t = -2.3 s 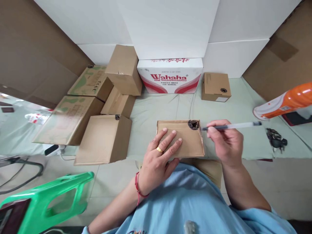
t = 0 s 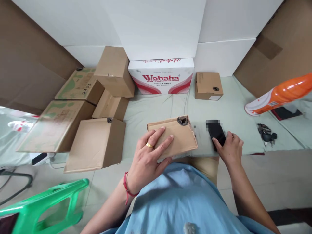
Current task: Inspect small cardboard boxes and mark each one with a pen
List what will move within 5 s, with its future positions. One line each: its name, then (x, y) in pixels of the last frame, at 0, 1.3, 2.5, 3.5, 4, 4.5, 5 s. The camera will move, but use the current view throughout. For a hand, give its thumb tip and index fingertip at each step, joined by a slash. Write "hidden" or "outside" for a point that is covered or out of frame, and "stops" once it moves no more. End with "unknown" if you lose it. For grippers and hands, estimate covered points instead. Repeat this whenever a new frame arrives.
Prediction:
cardboard box with torn, blackened corner: (173, 136) (167, 137) (116, 107) (126, 111) stops
small flat cardboard box with round black mark: (209, 86) (209, 86) (209, 86) (209, 86) (208, 85) (189, 104) (169, 124)
black smartphone: (216, 134) (190, 150) (224, 139) (227, 137) stops
left hand: (170, 153)/(174, 137) (175, 153)/(176, 140) (135, 123)/(101, 115) (154, 143)/(148, 136) (158, 130)/(154, 123) stops
right hand: (214, 139)/(225, 134) (181, 159)/(207, 143) (216, 143)/(230, 139) (215, 111)/(240, 101) (197, 78)/(210, 81) unknown

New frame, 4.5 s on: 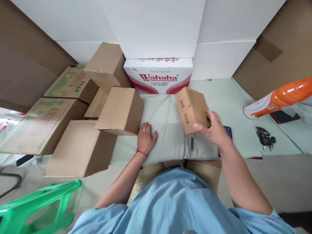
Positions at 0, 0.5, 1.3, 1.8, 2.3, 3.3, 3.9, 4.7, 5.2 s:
small flat cardboard box with round black mark: (187, 105) (166, 125) (178, 117) (186, 114) (185, 113) (175, 122) (180, 124) (176, 114) (173, 113)
left hand: (155, 131)/(152, 125) (153, 132)/(151, 125) (166, 129)/(161, 116) (164, 128)/(163, 113) (165, 126)/(161, 111) (150, 120)/(158, 121) (162, 126)/(163, 117) (157, 129)/(154, 110) unknown

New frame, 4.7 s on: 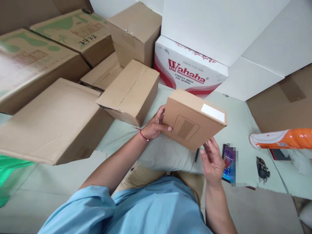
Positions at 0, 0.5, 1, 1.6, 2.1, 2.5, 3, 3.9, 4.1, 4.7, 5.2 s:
small flat cardboard box with round black mark: (194, 120) (190, 117) (187, 114) (194, 109) (191, 124) stops
pen with clear barrel and black grip: (197, 154) (197, 154) (197, 154) (197, 154) (197, 154) (197, 154) (208, 152) (218, 138) (220, 141) (222, 141) (228, 149)
black smartphone: (229, 164) (229, 164) (229, 163) (230, 165) (237, 169) (229, 160) (229, 164) stops
right hand: (201, 153)/(207, 142) (223, 149)/(239, 145) (221, 158)/(234, 162) (222, 161)/(234, 165) (228, 165)/(240, 166) (219, 154)/(228, 155) (206, 155)/(209, 159) (208, 132)/(207, 130) (210, 135)/(208, 134) (213, 136)/(212, 135) (219, 143)/(218, 148)

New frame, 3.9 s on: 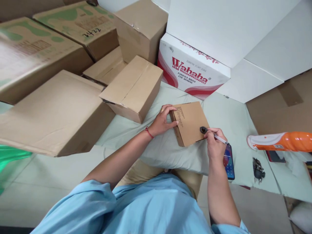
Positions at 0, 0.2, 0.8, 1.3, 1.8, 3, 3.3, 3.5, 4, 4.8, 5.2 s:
small flat cardboard box with round black mark: (189, 124) (190, 123) (190, 124) (191, 124) (191, 122) (185, 117) (186, 120) (187, 120) (184, 127) (240, 118) (247, 117)
pen with clear barrel and black grip: (217, 137) (220, 140) (222, 141) (227, 148) (205, 152) stops
black smartphone: (228, 161) (228, 161) (228, 161) (228, 161) (226, 158) (198, 141) (217, 152) (219, 158) stops
left hand: (177, 122)/(176, 111) (177, 123)/(177, 111) (177, 123)/(177, 111) (177, 123)/(177, 111) (186, 136)/(185, 126) (173, 140)/(185, 134) (174, 140)/(185, 134) (174, 140)/(184, 134) (169, 146)/(178, 142) (169, 149)/(172, 146) (167, 151)/(171, 150)
right hand: (208, 132)/(207, 130) (209, 135)/(208, 133) (212, 136)/(211, 135) (217, 143)/(217, 148) (217, 159)/(231, 160) (188, 144)/(204, 137) (208, 151)/(221, 150) (211, 157)/(223, 158) (193, 139)/(192, 134) (248, 124)/(264, 115) (235, 119)/(242, 116)

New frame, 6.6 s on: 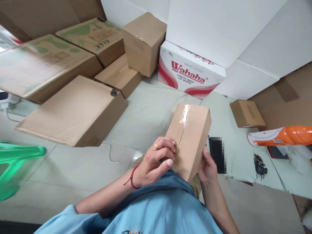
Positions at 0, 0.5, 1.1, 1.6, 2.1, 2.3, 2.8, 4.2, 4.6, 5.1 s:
cardboard box with torn, blackened corner: (188, 139) (185, 129) (189, 134) (201, 140) (195, 139) (187, 132) (184, 146) (188, 131) (197, 131) (198, 131)
pen with clear barrel and black grip: hidden hidden hidden hidden hidden hidden hidden (203, 154) (207, 143) (220, 110)
left hand: (171, 162)/(176, 160) (170, 149)/(166, 132) (170, 135)/(166, 138) (165, 145)/(176, 142) (163, 150)/(169, 128) (153, 140)/(162, 126) (156, 146)/(165, 133) (184, 175)/(174, 156) (191, 159)/(198, 153) (194, 159)/(195, 150)
right hand: (203, 149)/(198, 142) (201, 165)/(208, 149) (201, 176)/(200, 158) (219, 159)/(224, 149) (215, 178)/(218, 159) (202, 179)/(209, 166) (204, 160)/(212, 139) (205, 150)/(208, 153) (216, 149)/(218, 149) (202, 114)/(201, 112)

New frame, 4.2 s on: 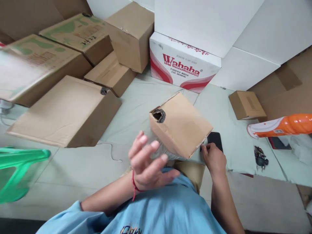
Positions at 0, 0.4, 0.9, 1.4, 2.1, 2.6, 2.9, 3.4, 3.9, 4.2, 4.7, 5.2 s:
cardboard box with torn, blackened corner: (180, 125) (189, 125) (190, 125) (186, 125) (186, 125) (186, 126) (186, 126) (190, 125) (192, 125) (194, 124) (192, 124) (186, 123)
pen with clear barrel and black grip: (201, 149) (204, 137) (212, 102) (210, 103) (207, 100) (213, 102) (207, 105) (227, 97) (197, 154) (197, 154) (197, 154) hidden
black smartphone: (215, 144) (215, 144) (215, 144) (215, 144) (215, 144) (215, 144) (215, 144) (215, 144) (215, 144) (218, 149) (215, 154) hidden
left hand: (177, 170)/(165, 152) (185, 154)/(191, 148) (187, 154)/(187, 145) (186, 153)/(187, 144) (186, 153)/(187, 144) (187, 154)/(188, 144) (188, 153)/(187, 144) (189, 153)/(188, 144) (186, 153)/(188, 143) (186, 152)/(187, 142) (185, 153)/(185, 142) (185, 152)/(188, 140)
right hand: (203, 144)/(206, 147) (213, 142)/(215, 143) (191, 106)/(189, 104) (184, 108)/(182, 108) (183, 100)/(182, 100) (188, 107)/(186, 107) (181, 106)/(179, 104) (207, 93)/(203, 95) (203, 144)/(205, 144) (210, 153)/(222, 152) (208, 152)/(219, 150) (198, 155)/(233, 134)

